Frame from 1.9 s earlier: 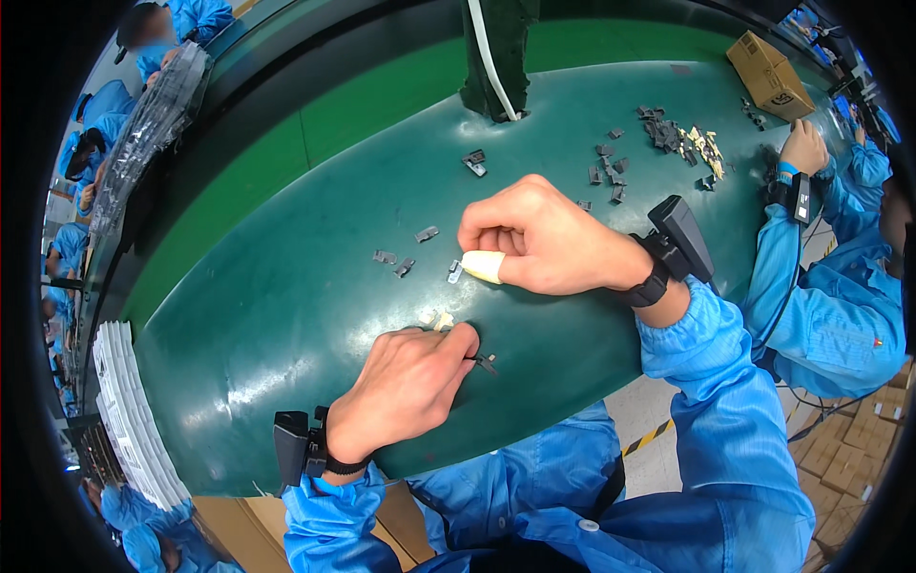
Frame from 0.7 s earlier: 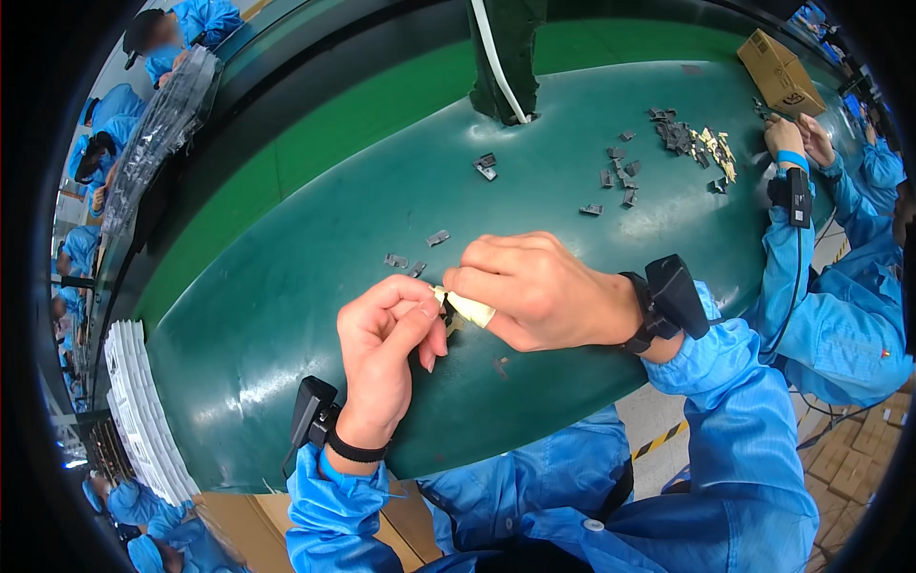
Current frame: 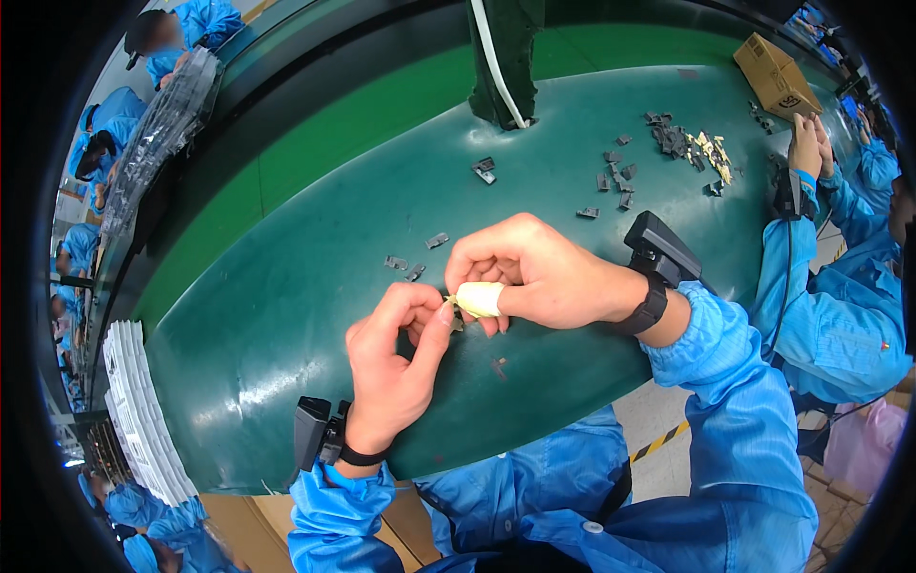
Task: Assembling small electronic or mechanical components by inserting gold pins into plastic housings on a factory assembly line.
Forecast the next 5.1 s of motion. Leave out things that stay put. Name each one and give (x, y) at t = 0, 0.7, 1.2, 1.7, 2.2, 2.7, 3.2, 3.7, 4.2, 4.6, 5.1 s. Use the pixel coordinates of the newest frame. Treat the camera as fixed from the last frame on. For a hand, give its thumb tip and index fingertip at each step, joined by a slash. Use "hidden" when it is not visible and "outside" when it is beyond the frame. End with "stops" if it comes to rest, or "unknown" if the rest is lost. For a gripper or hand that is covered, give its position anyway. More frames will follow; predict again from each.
black flex strip with gold contacts: (451, 301) (454, 301) (453, 301) (451, 293) (456, 308) (455, 288) (464, 257) (452, 289) (457, 265) (460, 248) (464, 227)
pale yellow backing paper: (449, 299) (452, 297) (450, 294) (448, 291) (448, 297) (439, 296) (469, 330) stops
left hand: (445, 310)/(440, 307) (444, 303)/(444, 294) (442, 304)/(452, 293) (438, 304)/(445, 294) (443, 305)/(451, 296) (432, 302)/(443, 297) (445, 330)/(432, 338) (440, 320)/(443, 313) (426, 307)/(432, 303) (438, 335)/(455, 319) (467, 287)/(457, 261)
right hand: (467, 301)/(467, 305) (467, 301)/(460, 294) (471, 306)/(459, 298) (474, 292)/(473, 296) (469, 306)/(461, 299) (472, 295)/(465, 289) (483, 255)/(477, 257) (463, 293)/(458, 289) (470, 286)/(472, 303) (471, 307)/(477, 326) (480, 229)/(476, 242)

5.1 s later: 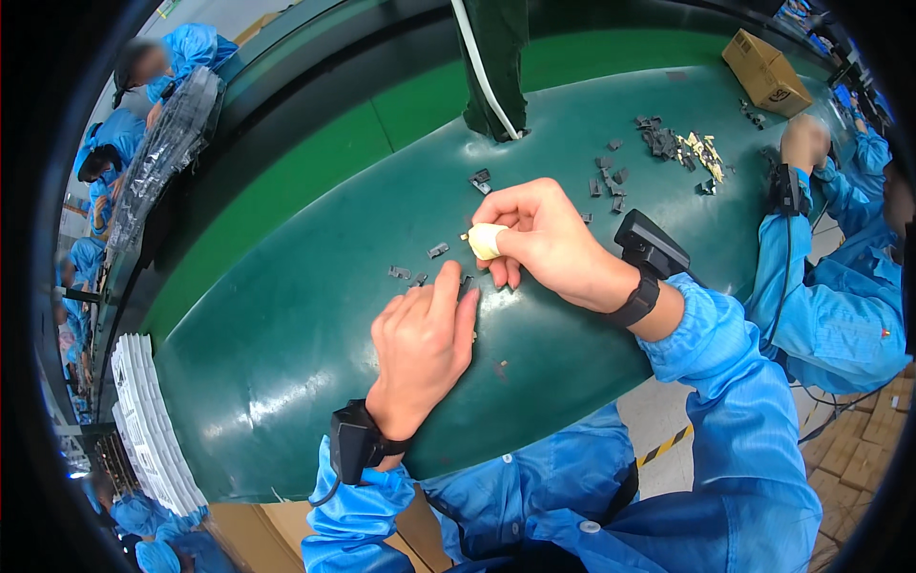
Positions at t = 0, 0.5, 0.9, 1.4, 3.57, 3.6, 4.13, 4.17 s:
small black plastic housing: (467, 281) (449, 290) (447, 296) (436, 297) (444, 309) stops
black flex strip with gold contacts: (464, 236) (452, 249) (456, 254) (455, 256) (450, 298) stops
left hand: (468, 294)/(458, 269) (438, 305)/(438, 292) (447, 308)/(438, 290) (437, 305)/(424, 288) (446, 318)/(441, 304) stops
right hand: (479, 237)/(475, 250) (468, 254)/(461, 263) (476, 263)/(462, 269) (469, 263)/(461, 271) (471, 306)/(474, 300) stops

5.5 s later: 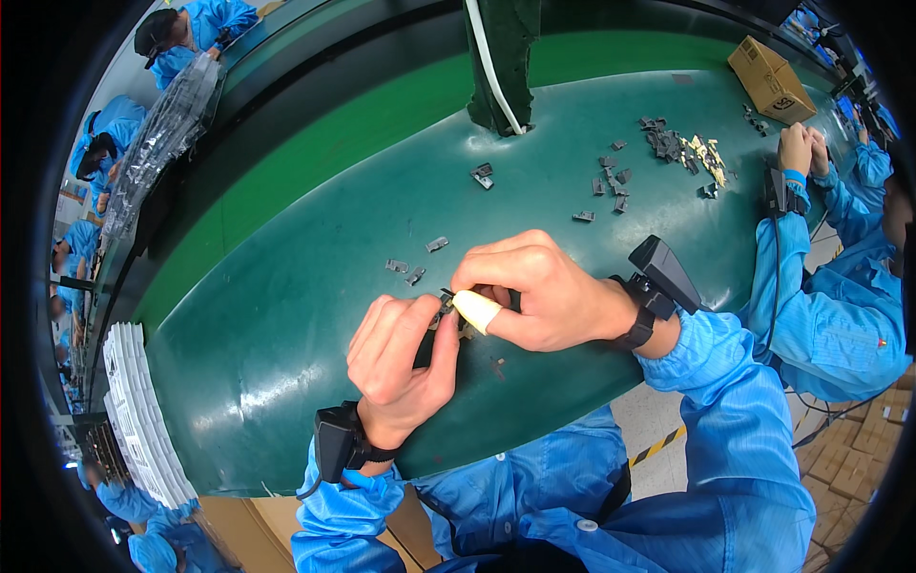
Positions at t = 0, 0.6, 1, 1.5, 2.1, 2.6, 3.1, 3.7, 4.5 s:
small black plastic housing: (444, 307) (440, 313) (431, 309) (435, 300) (439, 302) (443, 303) (453, 303) (462, 308) (462, 310)
black flex strip with gold contacts: (448, 297) (450, 300) (446, 294) (427, 287) (440, 286) (439, 296) (446, 298) (452, 308) (452, 311)
left hand: (443, 315)/(438, 305) (449, 322)/(440, 304) (448, 323)/(438, 299) (430, 308)/(426, 300) (424, 328)/(416, 294) (437, 317)/(435, 310) (431, 312)/(439, 302) (443, 319)/(453, 315) (441, 321)/(454, 319)
right hand: (469, 309)/(466, 298) (466, 314)/(468, 310) (467, 299)/(463, 296) (464, 315)/(444, 294) (455, 327)/(451, 298) (460, 318)/(450, 301) (466, 318)/(451, 300) (474, 324)/(453, 311) (474, 328)/(454, 317)

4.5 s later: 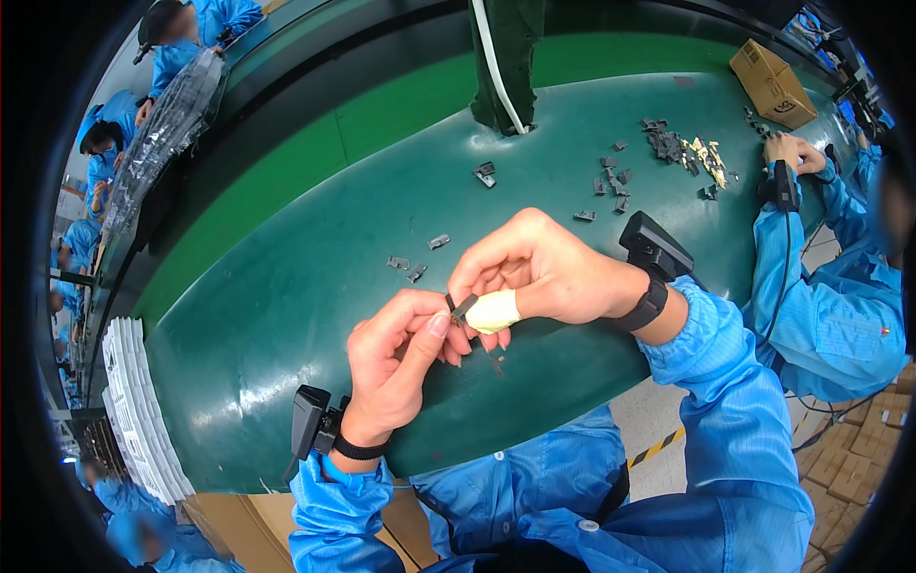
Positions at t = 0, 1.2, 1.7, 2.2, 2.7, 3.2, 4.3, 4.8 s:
left hand: (443, 318)/(455, 316) (442, 318)/(452, 306) (441, 318)/(454, 305) (444, 318)/(454, 304) (439, 315)/(454, 301) stops

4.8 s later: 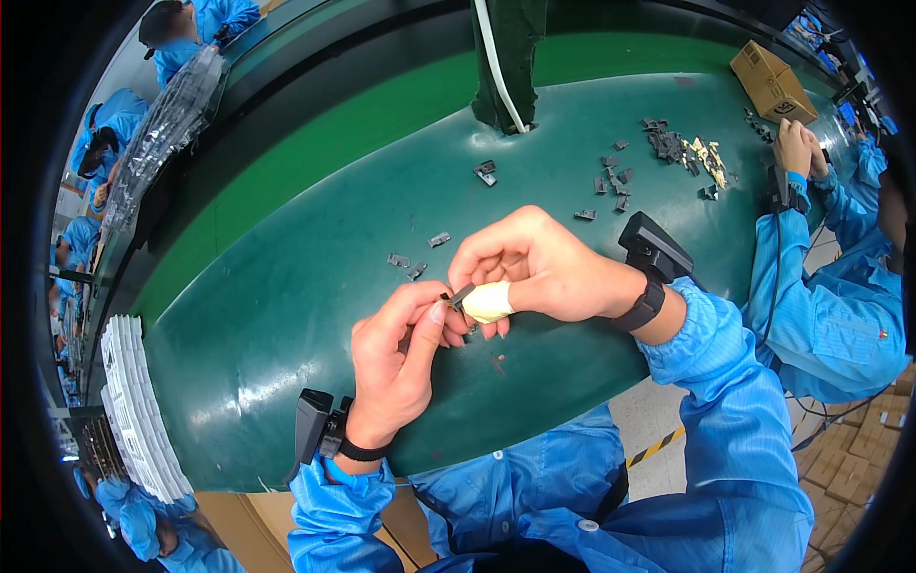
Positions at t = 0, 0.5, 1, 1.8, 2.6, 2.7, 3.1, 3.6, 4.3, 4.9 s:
small black plastic housing: (461, 295) (471, 263) (463, 280) (462, 294) (459, 290) (459, 280) (460, 274) (456, 284) (451, 299) (441, 298)
black flex strip with gold contacts: (448, 299) (456, 270) (451, 290) (447, 297) (445, 291) (444, 282) (449, 282) hidden hidden hidden
left hand: (440, 307)/(454, 294) (443, 308)/(445, 311) (438, 308)/(451, 296) (449, 321)/(455, 306) (449, 324)/(455, 311) (457, 336)/(467, 324) (433, 334)/(431, 283) (465, 346)/(464, 277) (436, 315)/(443, 306) (450, 307)/(436, 304)
right hand: (470, 307)/(465, 304) (485, 280)/(470, 269) (473, 298)/(461, 284) (475, 302)/(473, 294) (472, 297)/(467, 285) (472, 288)/(467, 275) (466, 285)/(463, 278) (465, 305)/(459, 290) (468, 296)/(462, 306) (455, 302)/(456, 325)

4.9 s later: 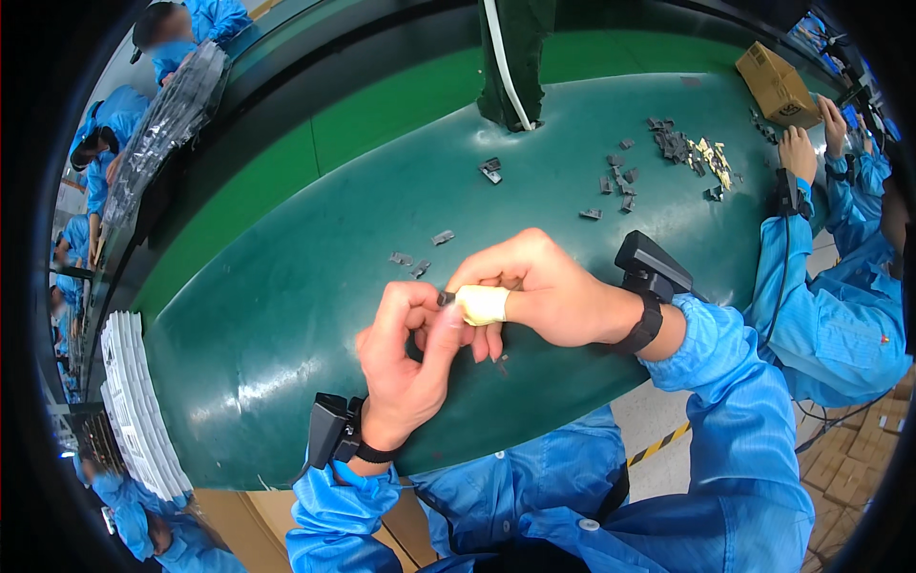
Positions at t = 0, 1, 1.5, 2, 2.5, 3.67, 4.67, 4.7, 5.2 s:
small black plastic housing: (447, 298) (488, 188) (503, 148) stops
left hand: (454, 307)/(440, 303) (423, 289)/(418, 294) (401, 260)/(392, 234) (471, 328)/(474, 313) (446, 308)/(447, 299) (495, 366)/(499, 354) (430, 307)/(430, 293) (432, 307)/(433, 294) (431, 303)/(436, 299)
right hand: (461, 302)/(461, 325) (519, 144)/(521, 149) (462, 219)/(465, 215) (481, 214)/(483, 211) (483, 203)/(485, 199) (485, 207)/(488, 202) (450, 282)/(442, 281) (448, 284)/(439, 283) (451, 291)/(448, 295)

